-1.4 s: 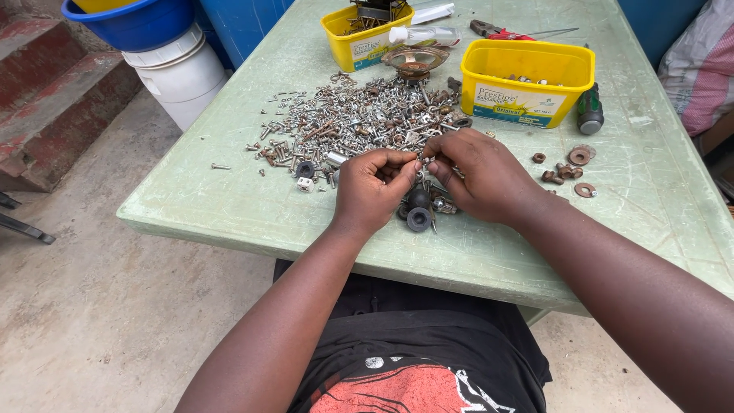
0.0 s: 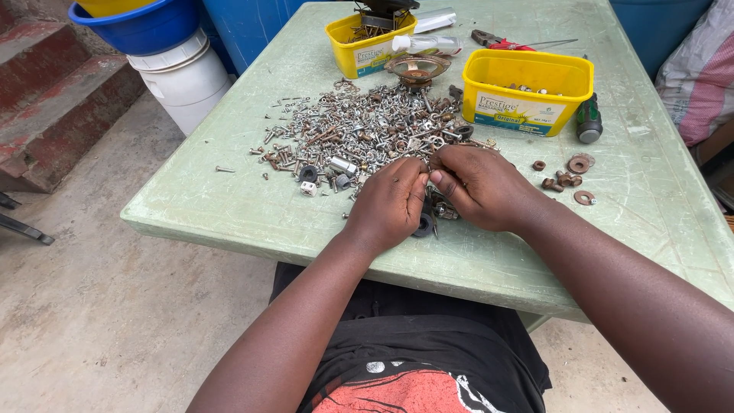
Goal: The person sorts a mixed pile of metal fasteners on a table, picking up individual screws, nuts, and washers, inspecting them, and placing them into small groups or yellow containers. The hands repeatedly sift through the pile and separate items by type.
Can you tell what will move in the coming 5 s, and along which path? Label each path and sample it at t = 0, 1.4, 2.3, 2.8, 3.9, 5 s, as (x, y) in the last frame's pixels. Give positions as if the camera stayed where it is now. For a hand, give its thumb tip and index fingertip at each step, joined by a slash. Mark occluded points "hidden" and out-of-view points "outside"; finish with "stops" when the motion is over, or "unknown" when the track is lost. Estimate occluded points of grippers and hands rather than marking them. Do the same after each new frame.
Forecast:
small rusty bolt: hidden (429, 165) (431, 169) (430, 162) (427, 166) (414, 156)
left hand: (422, 173)/(425, 181) (424, 171)/(429, 161) (426, 172)/(434, 166) (419, 163)/(426, 165) (420, 168)/(427, 168) (407, 160)/(415, 159)
right hand: (433, 166)/(437, 177) (446, 159)/(439, 160) (445, 150)/(448, 187) (436, 169)/(432, 157) (441, 171)/(434, 159) (458, 171)/(457, 163)

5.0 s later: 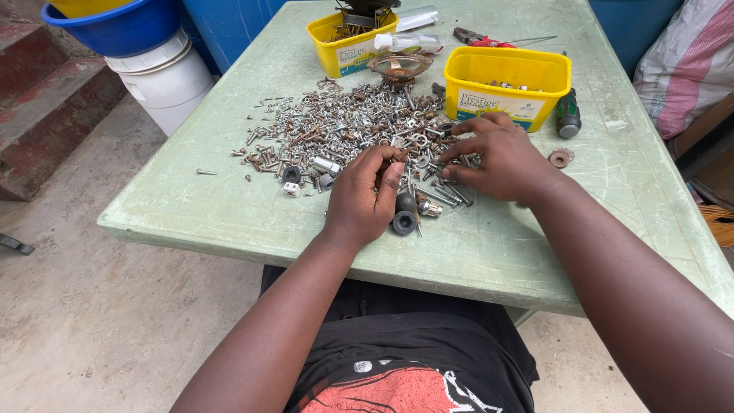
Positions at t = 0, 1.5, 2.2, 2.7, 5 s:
right hand: (445, 169)/(444, 160) (463, 149)/(451, 138) (461, 132)/(455, 130) (444, 133)/(448, 129) (434, 125)/(428, 117)

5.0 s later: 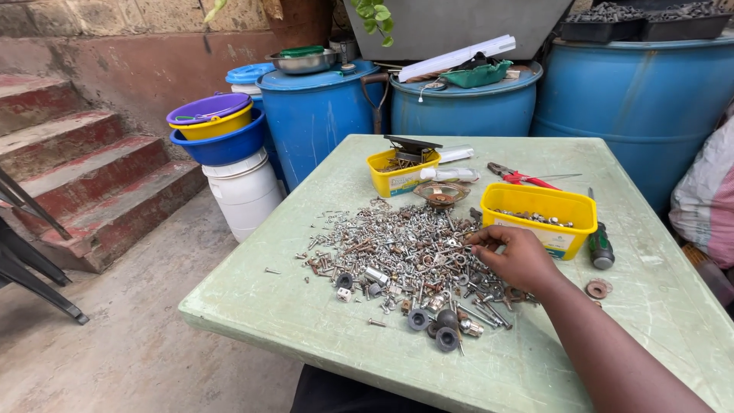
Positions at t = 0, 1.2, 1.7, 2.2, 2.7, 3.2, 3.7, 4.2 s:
steel hex nut: hidden (482, 320) (450, 264) (474, 237) (560, 228) (574, 267) (575, 226) (538, 237)
short rusty hex bolt: hidden hidden hidden hidden (571, 315) (571, 315) (564, 310) (508, 275)
right hand: (477, 251)/(472, 244) (457, 257)/(448, 238) (451, 270)/(445, 250) (476, 247)/(472, 234) (567, 235)/(558, 231) (576, 275)/(571, 261) (585, 224)/(566, 215) (543, 243)/(535, 229)

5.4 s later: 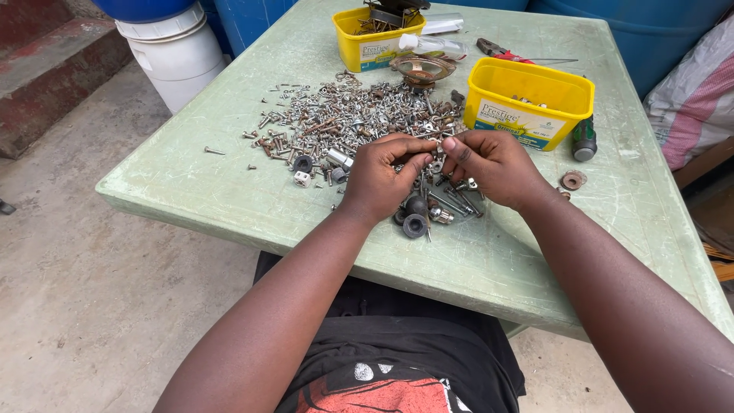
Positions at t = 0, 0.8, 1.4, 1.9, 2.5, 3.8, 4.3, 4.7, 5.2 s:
steel hex nut: (442, 146) (528, 123) (542, 143) (548, 154) (538, 150) (514, 122) hidden hidden hidden
short rusty hex bolt: (435, 149) (441, 160) (486, 182) (522, 199) stops
large rusty flange bolt: (555, 223) (555, 223) (544, 224) (537, 162) (526, 152) (505, 129) (492, 136) (492, 132) hidden
left hand: (427, 152)/(437, 141) (441, 165)/(445, 154) (532, 228)/(549, 217) (523, 164)/(527, 154) (516, 154)/(517, 146) (499, 140)/(496, 118) (474, 120)/(479, 144) (490, 99)/(464, 154) (505, 93)/(491, 140)
right hand: (445, 142)/(440, 155) (524, 136)/(526, 120) (541, 151)/(538, 140) (556, 167)/(541, 148) (543, 162)/(531, 150) (517, 110)/(506, 142) (497, 127)/(492, 137) (495, 125)/(497, 156) (515, 104)/(505, 132)

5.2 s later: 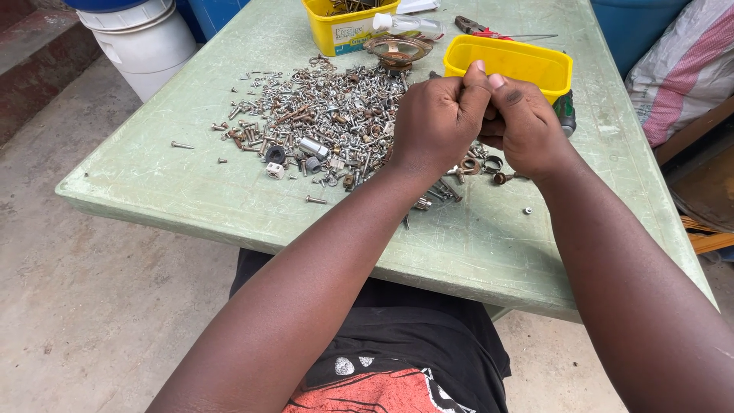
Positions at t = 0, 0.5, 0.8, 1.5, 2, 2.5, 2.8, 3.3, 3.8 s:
steel hex nut: hidden hidden hidden hidden (502, 141) (506, 136) (508, 134) (510, 131) (512, 129)
short rusty hex bolt: (502, 178) (502, 178) (502, 178) (505, 176) (496, 145) (501, 138) (504, 139) (508, 143) (509, 136)
left hand: (480, 66)/(469, 117) (483, 65)/(486, 126) (482, 89)/(452, 137) (510, 193)/(501, 175) (498, 151)/(497, 140) (498, 141)/(509, 129) stops
right hand: (492, 78)/(483, 108) (483, 78)/(479, 123) (511, 78)/(525, 88) (529, 184)/(537, 185) (503, 139)/(501, 159) (507, 129)/(501, 148) (514, 126)/(500, 134) (514, 127)/(496, 136) (509, 111)/(512, 151)

